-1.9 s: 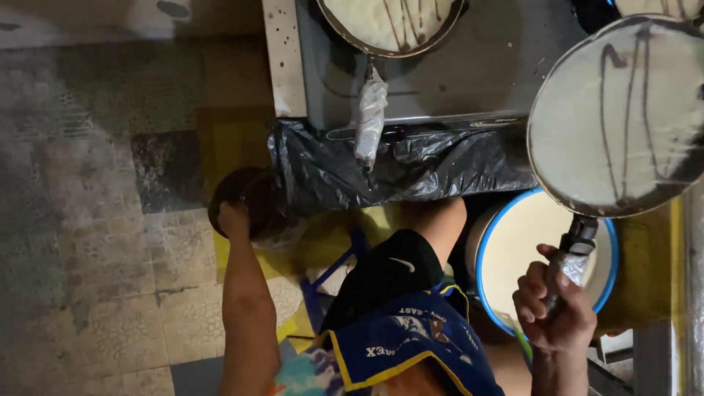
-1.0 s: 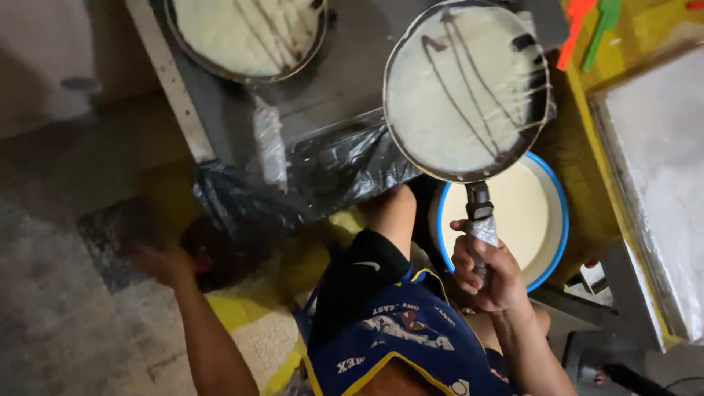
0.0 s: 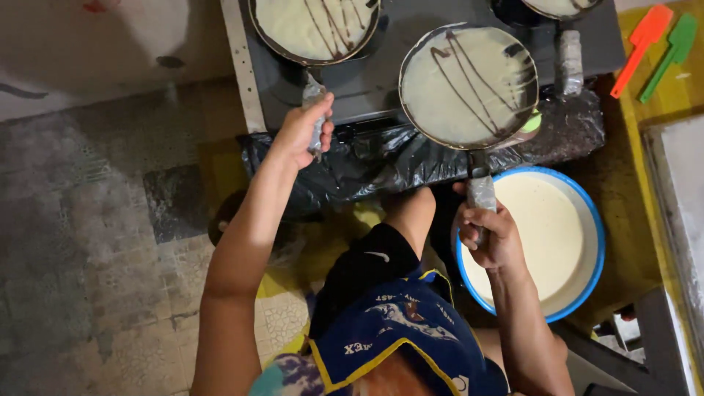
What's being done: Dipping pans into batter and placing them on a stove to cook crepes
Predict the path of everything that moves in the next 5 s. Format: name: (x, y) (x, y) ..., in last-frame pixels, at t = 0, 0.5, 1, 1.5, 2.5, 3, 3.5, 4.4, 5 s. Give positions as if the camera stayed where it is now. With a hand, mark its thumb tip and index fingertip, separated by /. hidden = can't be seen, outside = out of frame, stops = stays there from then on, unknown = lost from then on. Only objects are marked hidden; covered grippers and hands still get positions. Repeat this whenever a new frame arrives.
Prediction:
crepe pan with wrapped handle: (469, 87) (322, 2) (342, 30) stops
crepe pan with wrapped handle: (315, 20) (132, 14) (544, 85) outside outside outside outside (625, 98) (458, 136)
chocolate squeeze bottle with green cap: (524, 129) (524, 129) (524, 129) (524, 129) (524, 129) (524, 129) (524, 129) (539, 137) (549, 143)
left hand: (334, 96)/(329, 114) (236, 153)/(242, 174) (435, 218)/(433, 239) (587, 322)/(565, 324) (587, 317)/(571, 317) (581, 327)/(565, 321) (574, 328)/(560, 317) (520, 265)/(524, 236) (408, 237)/(395, 249)
right hand: (467, 216)/(457, 189) (351, 101)/(352, 106) (446, 218)/(424, 235) outside outside outside outside (551, 238)/(548, 232) (515, 148)/(555, 139)

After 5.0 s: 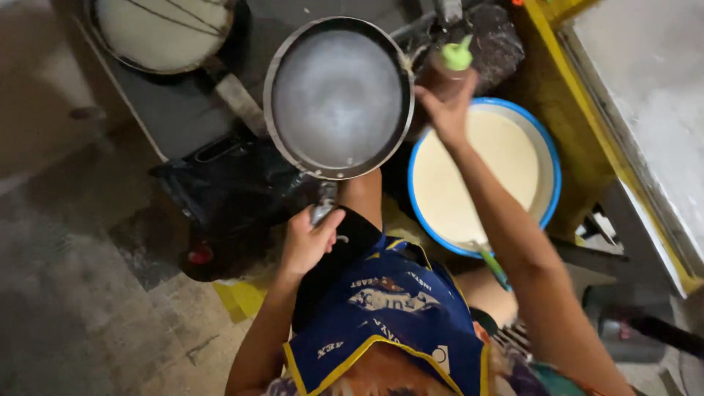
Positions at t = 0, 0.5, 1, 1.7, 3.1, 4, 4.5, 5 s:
crepe pan with wrapped handle: (339, 98) (513, 210) (502, 164) (336, 76) (493, 156) (495, 121) (524, 203) (531, 203)
chocolate squeeze bottle with green cap: (449, 73) (561, 250) (587, 253) hidden (374, 81) stops
ladle with green handle: (491, 262) (491, 262) (491, 262) hidden (554, 218) (551, 186) (557, 206) (548, 213)
left hand: (340, 213)/(331, 229) (450, 267)/(430, 274) (436, 239)/(419, 249) (353, 208)/(336, 216) (436, 194)/(420, 211) (453, 200)/(446, 215) (474, 233)/(452, 241) (463, 242)/(445, 248)
right hand: (417, 89)/(454, 67) (539, 255)/(573, 228) (550, 238)/(589, 210) (397, 144)/(419, 105) (598, 284)/(605, 259) (588, 265)/(604, 239) (579, 272)/(593, 255) (580, 285)/(594, 265)

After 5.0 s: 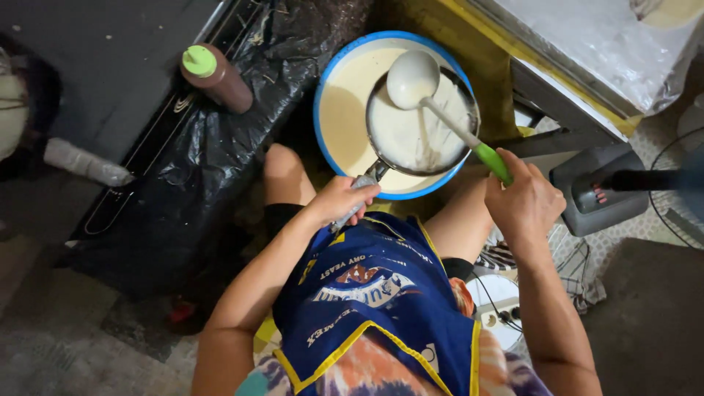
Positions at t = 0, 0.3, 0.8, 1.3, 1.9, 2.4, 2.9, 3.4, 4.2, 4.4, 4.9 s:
crepe pan with wrapped handle: (422, 121) (381, 103) (395, 102) (401, 102) (392, 88) (353, 70) outside outside hidden hidden hidden
crepe pan with wrapped handle: hidden hidden hidden hidden hidden outside outside outside (465, 4) (463, 9) (457, 22)
ladle with green handle: (449, 122) (479, 118) (435, 170) (423, 186) (414, 186) (437, 192) stops
left hand: (379, 187)/(369, 201) (345, 176)/(328, 179) (310, 166)/(309, 170) (324, 164)/(311, 172) (330, 165)/(311, 166) (353, 142)/(351, 160) outside outside (181, 297)/(161, 318) (189, 297)/(182, 308) (185, 292)/(175, 305)
right hand: (495, 176)/(501, 152) (508, 171)/(515, 149) (458, 193)/(462, 184) (423, 198)/(433, 196) (409, 190)/(417, 163) outside outside (519, 118)/(484, 101) (428, 164)/(403, 144) (472, 187)/(448, 158) (503, 197)/(472, 159)

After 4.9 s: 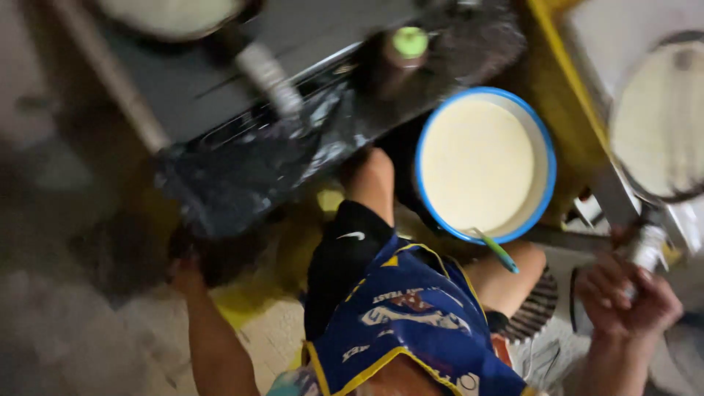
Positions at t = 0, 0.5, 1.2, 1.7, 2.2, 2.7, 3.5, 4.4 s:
crepe pan with wrapped handle: (665, 119) outside outside (629, 64) (296, 36) (438, 121) (519, 149) (357, 27)
chocolate squeeze bottle with green cap: (398, 58) (398, 58) (398, 58) (398, 58) (398, 58) (539, 177) (605, 218) (441, 61)
left hand: (195, 245)/(176, 254) (323, 216)/(307, 215) (440, 188)/(428, 168) (603, 213)/(576, 159) (334, 197)/(330, 191) (400, 206)/(393, 215) (460, 212)/(453, 222) (352, 167)/(354, 174)
right hand: (642, 276)/(615, 233) (682, 248)/(689, 247) outside (599, 189)/(571, 206) (378, 98)/(427, 34) (501, 191)/(528, 149) (568, 210)/(598, 201) (408, 69)/(441, 45)

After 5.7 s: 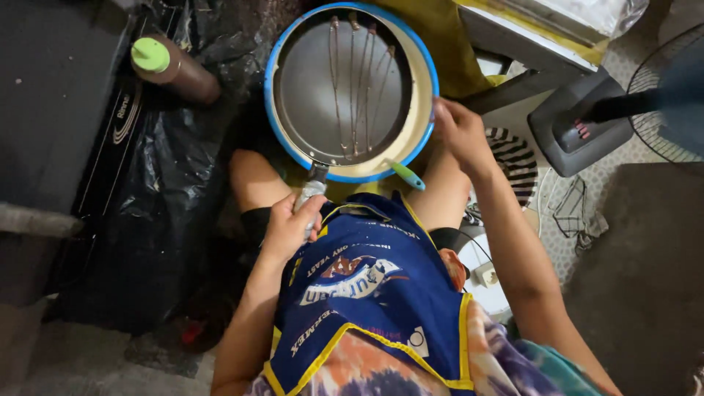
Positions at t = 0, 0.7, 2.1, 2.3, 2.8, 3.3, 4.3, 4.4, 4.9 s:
crepe pan with wrapped handle: (342, 86) (309, 94) (314, 69) (283, 58) (294, 48) (355, 106) (381, 91) (370, 86) (365, 87)
ladle with green handle: (405, 174) (405, 174) (380, 83) (375, 52) (364, 67) (403, 80) (428, 57) (438, 64) (417, 74)
left hand: (321, 197)/(320, 208) (302, 192)/(295, 194) (297, 135)/(298, 151) (280, 127)/(286, 144) (322, 152)/(328, 153) (332, 143)/(331, 158) (343, 175)/(338, 186) (336, 175)/(340, 181) (331, 173)/(328, 183)
right hand: (434, 107)/(430, 101) (500, 165)/(504, 169) (455, 123)/(443, 92) (450, 103)/(439, 71) (452, 120)/(435, 89) (463, 135)/(465, 104) (485, 133)/(485, 95) (497, 140)/(499, 99) (474, 138)/(475, 105)

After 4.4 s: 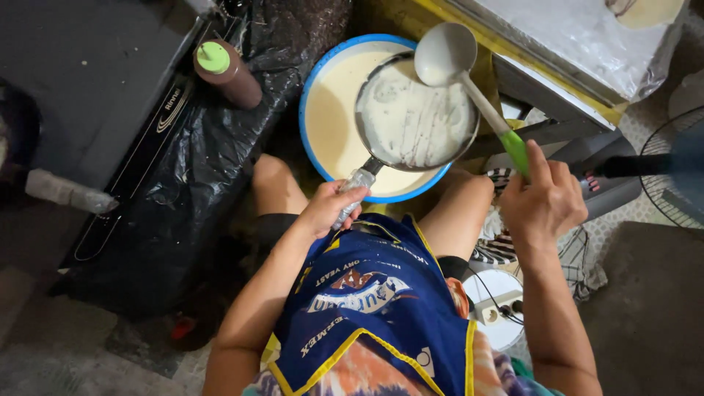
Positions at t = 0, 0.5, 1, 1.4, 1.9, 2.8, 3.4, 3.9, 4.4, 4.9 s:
crepe pan with wrapped handle: (9, 143) (9, 143) (9, 143) (9, 143) (9, 143) outside outside outside outside (51, 152)
crepe pan with wrapped handle: (417, 112) (410, 112) (393, 116) (391, 107) (398, 129) outside hidden hidden outside outside
chocolate squeeze bottle with green cap: (229, 74) (229, 74) (229, 74) (229, 74) (229, 74) (229, 74) (229, 74) (229, 74) (227, 66) (226, 59)
ladle with green handle: (480, 101) (457, 108) (440, 165) (421, 185) (422, 189) (425, 196) (425, 196) (425, 196) (425, 196) hidden
left hand: (365, 190)/(367, 196) (361, 187)/(355, 197) (321, 187)/(311, 170) (330, 185)/(318, 177) (351, 205)/(347, 228) (30, 208)/(57, 201) unknown
right hand: (525, 179)/(532, 141) (501, 173)/(508, 143) (473, 197)/(469, 177) (439, 201)/(435, 189) (175, 206)/(178, 190) (370, 112)/(329, 98) (630, 93)/(667, 62) (637, 86)/(681, 43) (350, 137)/(320, 163) (214, 87)/(234, 41)

